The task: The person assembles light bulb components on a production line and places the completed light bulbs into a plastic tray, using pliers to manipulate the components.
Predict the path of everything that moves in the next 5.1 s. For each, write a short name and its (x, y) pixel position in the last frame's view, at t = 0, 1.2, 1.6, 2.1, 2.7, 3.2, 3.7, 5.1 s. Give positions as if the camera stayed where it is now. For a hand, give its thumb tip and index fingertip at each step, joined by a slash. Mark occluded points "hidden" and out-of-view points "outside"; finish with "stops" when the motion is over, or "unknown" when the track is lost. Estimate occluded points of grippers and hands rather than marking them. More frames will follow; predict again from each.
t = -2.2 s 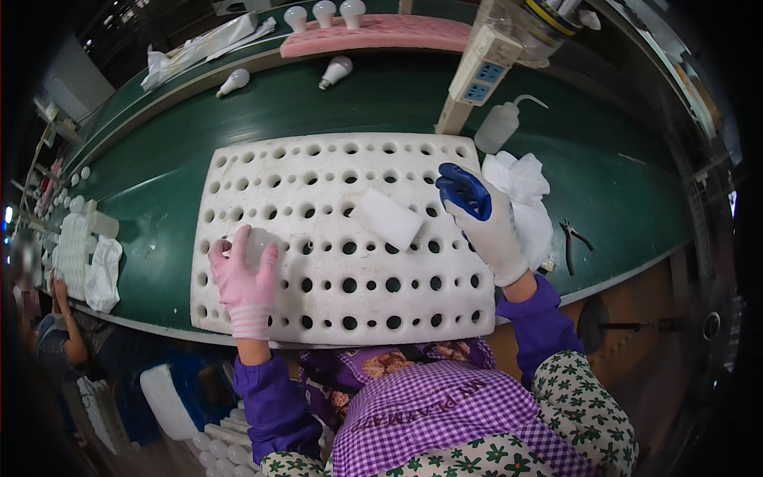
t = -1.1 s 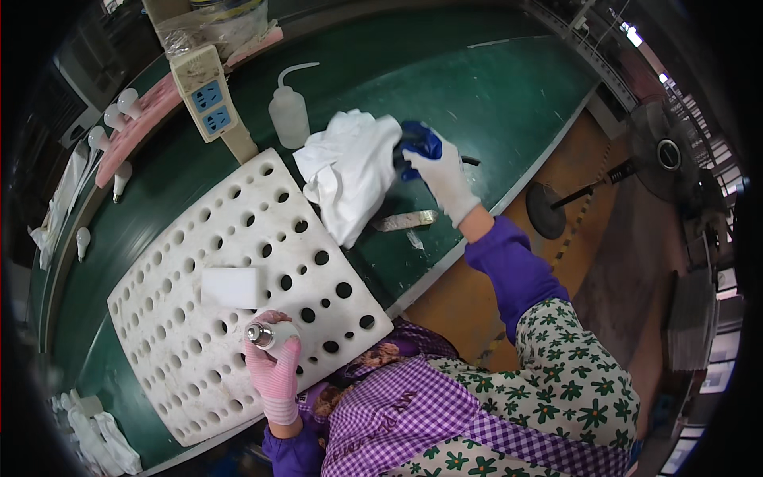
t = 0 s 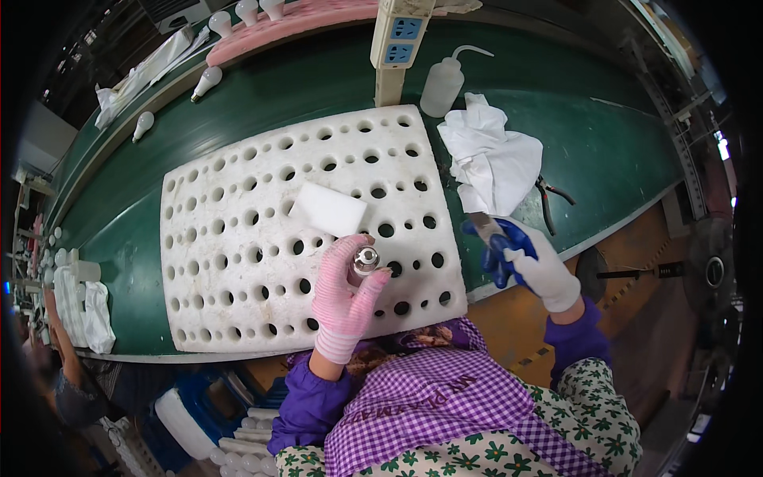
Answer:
white LED light bulb: (364, 265) (348, 270) (358, 269) (376, 263) (414, 250) (441, 245) (435, 241) (412, 260)
small knife with taped handle: (486, 229) (371, 261) (381, 260) (391, 258) (443, 242) (468, 240) (459, 235) (439, 254)
left hand: (388, 275)/(363, 240) (368, 277)/(350, 246) (375, 277)/(356, 246) (392, 274)/(375, 242) (429, 261)/(416, 233) (458, 255)/(447, 227) (453, 250)/(440, 221) (430, 272)/(418, 239)
right hand: (504, 262)/(477, 231) (412, 276)/(375, 242) (425, 273)/(384, 239) (440, 274)/(404, 239) (481, 258)/(453, 223) (500, 269)/(475, 230) (486, 264)/(468, 220) (460, 278)/(443, 238)

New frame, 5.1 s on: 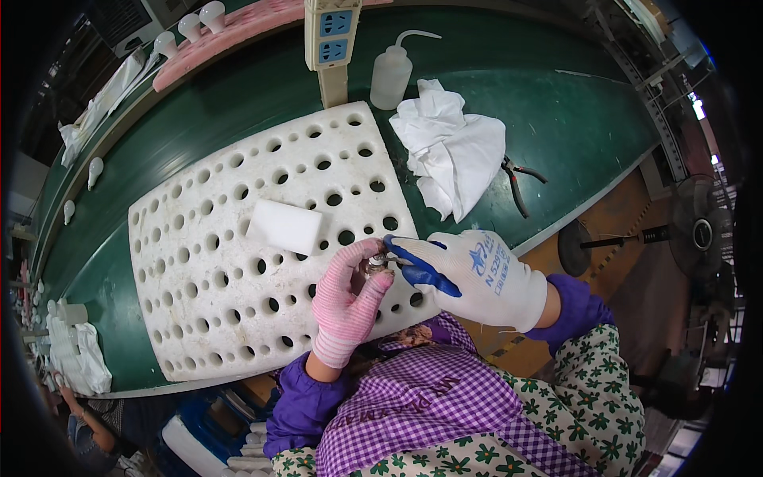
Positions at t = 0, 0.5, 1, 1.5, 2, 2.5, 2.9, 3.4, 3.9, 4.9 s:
small knife with taped handle: (397, 259) (397, 260) (398, 263) (389, 252) (382, 255) (380, 257) (379, 258) (388, 259) (395, 220) (442, 241)
left hand: (392, 277)/(375, 244) (393, 278)/(377, 244) (395, 280)/(379, 249) (394, 276)/(379, 247) (385, 279)/(370, 246) (380, 282)/(366, 249) (381, 283)/(364, 248) (392, 280)/(382, 253) (375, 278)/(360, 246) (363, 249)/(343, 228)
right hand: (423, 281)/(400, 241) (426, 281)/(399, 241) (427, 279)/(399, 243) (427, 264)/(414, 247) (423, 266)/(419, 252) (426, 274)/(416, 256) (430, 277)/(418, 258) (431, 271)/(427, 255) (434, 248)/(417, 221) (398, 300)/(385, 241)

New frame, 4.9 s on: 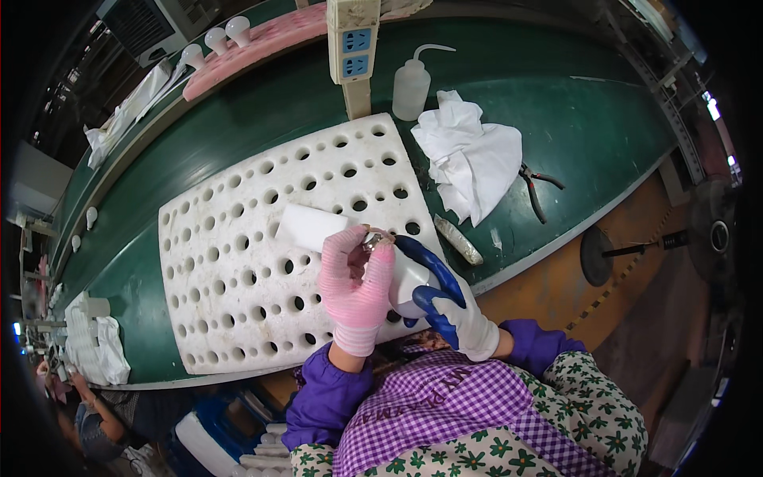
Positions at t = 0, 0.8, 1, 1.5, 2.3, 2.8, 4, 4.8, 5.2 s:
white LED light bulb: (402, 277) (527, 225) (539, 222) (541, 211) (443, 235) (210, 206) (248, 420) stops
empty white perforated foam tray: (296, 248) (296, 248) (296, 248) (296, 248) (296, 248) (296, 248) (187, 393) outside (462, 462)
left hand: (384, 250)/(366, 230) (406, 264)/(386, 232) (389, 266)/(379, 244) (369, 269)/(362, 251) (431, 259)/(424, 211) (265, 236)/(291, 219) (208, 457)/(181, 436) outside (485, 455)/(470, 457)
right hand: (417, 298)/(406, 243) (520, 243)/(524, 206) (532, 232)/(533, 202) (535, 226)/(535, 193) (476, 227)/(437, 199) (361, 159)/(347, 138) (389, 175)/(380, 131) (281, 369)/(239, 378) (303, 409)/(270, 411)

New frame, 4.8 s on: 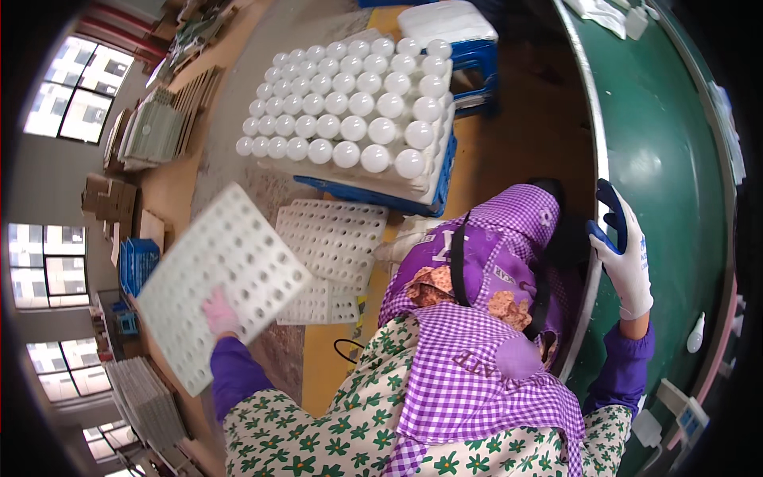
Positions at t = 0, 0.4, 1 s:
empty white perforated foam tray: (223, 286) (290, 286) (335, 241)
left hand: (223, 307)/(215, 287) (282, 308)/(285, 291) (278, 171)/(286, 171)
right hand: (593, 234)/(605, 186) (532, 214)/(536, 169) (456, 142)/(455, 139)

